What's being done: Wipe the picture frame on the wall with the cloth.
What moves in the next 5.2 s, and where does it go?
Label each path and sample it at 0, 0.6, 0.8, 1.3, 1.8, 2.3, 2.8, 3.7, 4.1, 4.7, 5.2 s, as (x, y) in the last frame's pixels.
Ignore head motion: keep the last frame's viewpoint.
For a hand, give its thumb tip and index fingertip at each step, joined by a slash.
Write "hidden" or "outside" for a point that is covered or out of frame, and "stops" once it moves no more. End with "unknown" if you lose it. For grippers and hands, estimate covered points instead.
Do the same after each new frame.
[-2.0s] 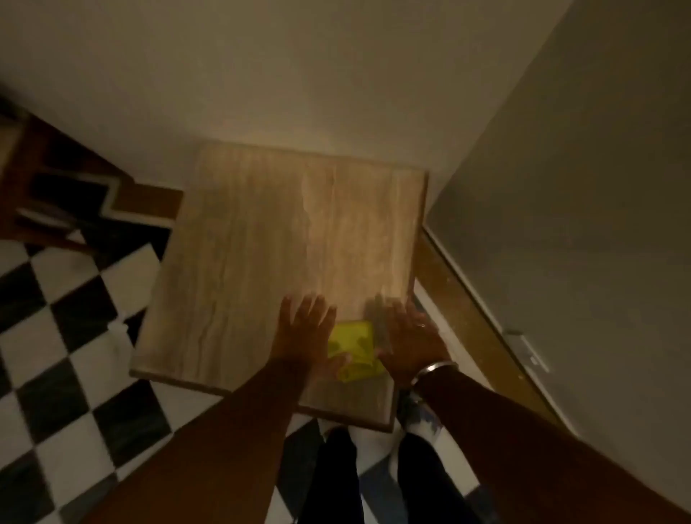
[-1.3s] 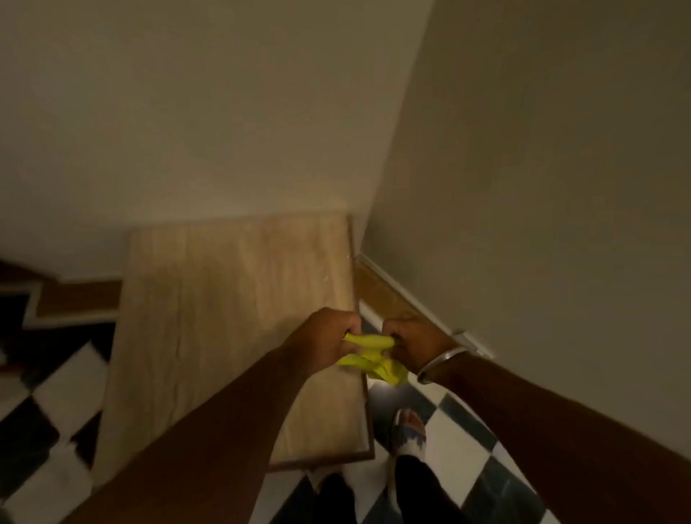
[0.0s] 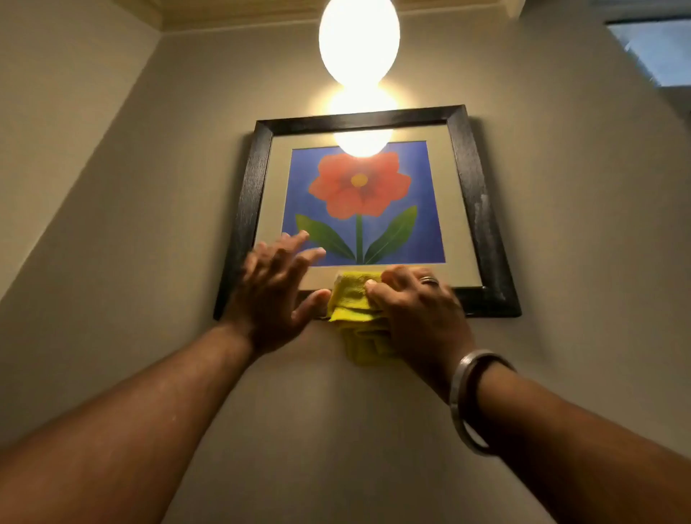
yellow cloth: (362, 310) (325, 309) (353, 303) (428, 297) (486, 296) (484, 304) (475, 300) (458, 220) (475, 282) (468, 221) (480, 160)
left hand: (328, 294)/(318, 257) (277, 319)/(265, 257) (275, 321)/(262, 261) (272, 319)/(267, 261) (276, 322)/(275, 264) (277, 323)/(275, 265) (276, 322)/(274, 266) (305, 316)/(288, 258) (351, 312)/(316, 236) (349, 310)/(325, 239) (350, 311)/(328, 242)
right hand: (379, 308)/(373, 287) (323, 337)/(313, 298) (343, 316)/(341, 281) (387, 304)/(394, 270) (462, 294)/(483, 257) (457, 309)/(473, 274) (450, 317)/(453, 272) (455, 219)/(451, 180) (472, 308)/(471, 263) (492, 253)/(471, 213) (489, 174)/(464, 148)

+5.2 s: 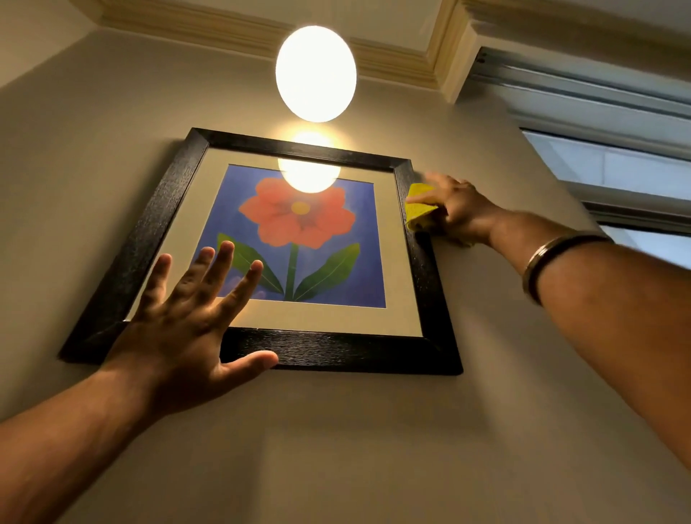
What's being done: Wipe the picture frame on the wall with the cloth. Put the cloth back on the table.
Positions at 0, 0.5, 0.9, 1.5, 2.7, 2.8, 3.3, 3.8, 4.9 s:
yellow cloth: (425, 205) (441, 280) (409, 201) (352, 358) (260, 338) (388, 296) (363, 260) (402, 215) hidden
left hand: (272, 352)/(256, 263) (272, 352)/(256, 262) (270, 349)/(250, 260) (251, 347)/(240, 259) (108, 343)/(139, 272) (115, 345)/(141, 273) (117, 350)/(135, 275) (154, 352)/(137, 279) unknown
right hand: (433, 220)/(411, 191) (431, 294)/(410, 259) (418, 230)/(397, 199) (315, 385)/(318, 322) (263, 343)/(266, 294) (380, 315)/(393, 269) (357, 283)/(352, 240) (392, 231)/(391, 195) unknown

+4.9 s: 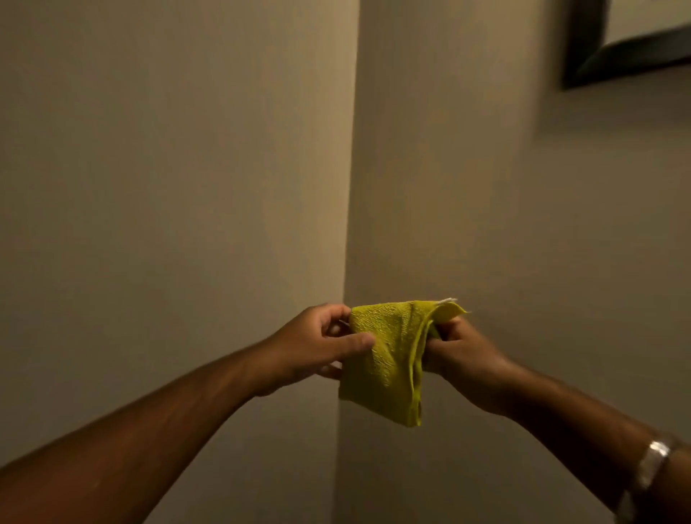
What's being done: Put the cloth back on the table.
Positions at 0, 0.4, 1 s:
yellow cloth: (391, 357) (274, 470) outside
left hand: (365, 345)/(363, 332) (273, 454)/(268, 439) outside
right hand: (396, 351)/(383, 338) (290, 459)/(284, 441) outside

